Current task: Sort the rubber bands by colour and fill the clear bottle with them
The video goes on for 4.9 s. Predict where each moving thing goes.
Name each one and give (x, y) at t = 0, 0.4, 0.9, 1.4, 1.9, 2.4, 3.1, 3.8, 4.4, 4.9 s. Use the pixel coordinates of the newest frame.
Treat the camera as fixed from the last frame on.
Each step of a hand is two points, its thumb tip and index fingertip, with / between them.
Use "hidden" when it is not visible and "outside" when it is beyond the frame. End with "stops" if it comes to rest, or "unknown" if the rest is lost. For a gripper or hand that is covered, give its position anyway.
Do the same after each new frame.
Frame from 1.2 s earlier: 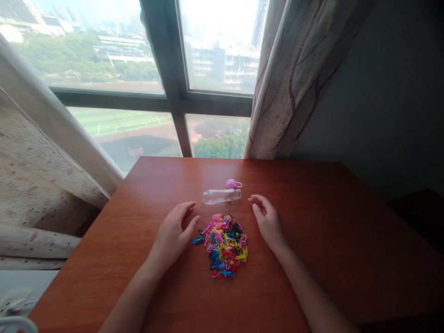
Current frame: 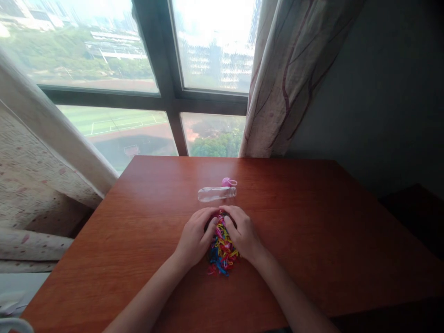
pile of colourful rubber bands: (222, 243) (223, 242) (223, 242) (224, 239) (223, 238) (222, 236) (223, 230) stops
left hand: (218, 219)/(223, 212) (220, 235)/(218, 209) (218, 284)/(218, 217) (220, 267)/(215, 215) (222, 278)/(216, 228) (221, 258)/(217, 217) (223, 248)/(216, 211) (211, 261)/(203, 261) (209, 253)/(211, 253) (207, 270)/(213, 268)
right hand: (228, 217)/(218, 208) (233, 226)/(230, 207) (239, 236)/(231, 210) (248, 235)/(243, 213) (246, 254)/(235, 239) (250, 227)/(239, 217) (244, 222)/(237, 207) (240, 249)/(239, 245) (236, 250)/(234, 239) (236, 260)/(232, 265)

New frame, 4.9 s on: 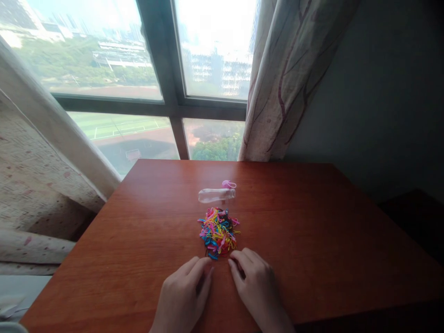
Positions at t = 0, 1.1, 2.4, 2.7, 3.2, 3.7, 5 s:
red rubber band: hidden (226, 259) (258, 221) stops
blue rubber band: hidden hidden hidden hidden (214, 256) (216, 256) (262, 240)
left hand: (206, 269)/(212, 268) (207, 264)/(214, 263) (210, 263)/(215, 260) (208, 262)/(213, 259) (205, 260)/(208, 258) (209, 262)/(212, 262) (210, 265)/(213, 265)
right hand: (234, 261)/(231, 266) (233, 262)/(231, 270) (263, 224)/(261, 227) (263, 228)/(262, 232) (246, 251)/(245, 259) (224, 262)/(220, 267) (269, 245)/(265, 246)

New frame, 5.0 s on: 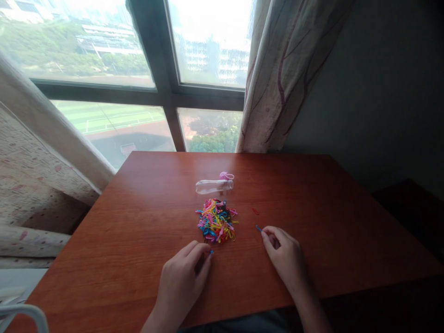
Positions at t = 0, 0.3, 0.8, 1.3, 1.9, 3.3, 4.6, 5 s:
blue rubber band: (212, 253) (211, 252) (213, 255) (258, 231) (261, 232) stops
yellow rubber band: hidden hidden hidden hidden hidden (233, 238) (275, 212) (274, 211)
left hand: (208, 255)/(211, 254) (208, 255)/(211, 255) (214, 257)/(213, 261) (252, 232)/(251, 237) (249, 233)/(251, 234) (206, 248)/(211, 246) (205, 249)/(209, 246) (200, 248)/(200, 248)
right hand: (266, 234)/(262, 235) (263, 234)/(262, 237) (232, 256)/(228, 251) (238, 270)/(234, 276) (239, 267)/(232, 274) (239, 240)/(236, 243) (277, 218)/(278, 220) (253, 243)/(249, 246)

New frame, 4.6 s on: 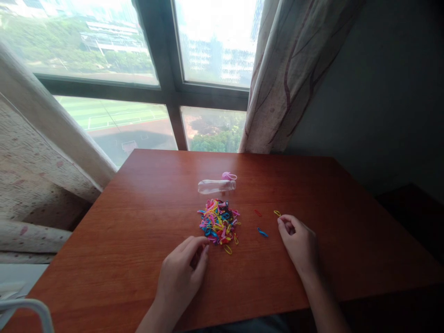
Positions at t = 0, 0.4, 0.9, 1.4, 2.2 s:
black rubber band: (207, 245) (207, 245) (207, 244) (220, 260) (265, 240)
left hand: (206, 249)/(210, 247) (201, 249)/(202, 248) (204, 250)/(204, 251) (212, 265)/(218, 267) (213, 264)/(219, 265)
right hand: (280, 220)/(280, 221) (255, 245)/(251, 247) (243, 251)/(240, 255) (229, 266)/(224, 260) (269, 240)/(265, 240)

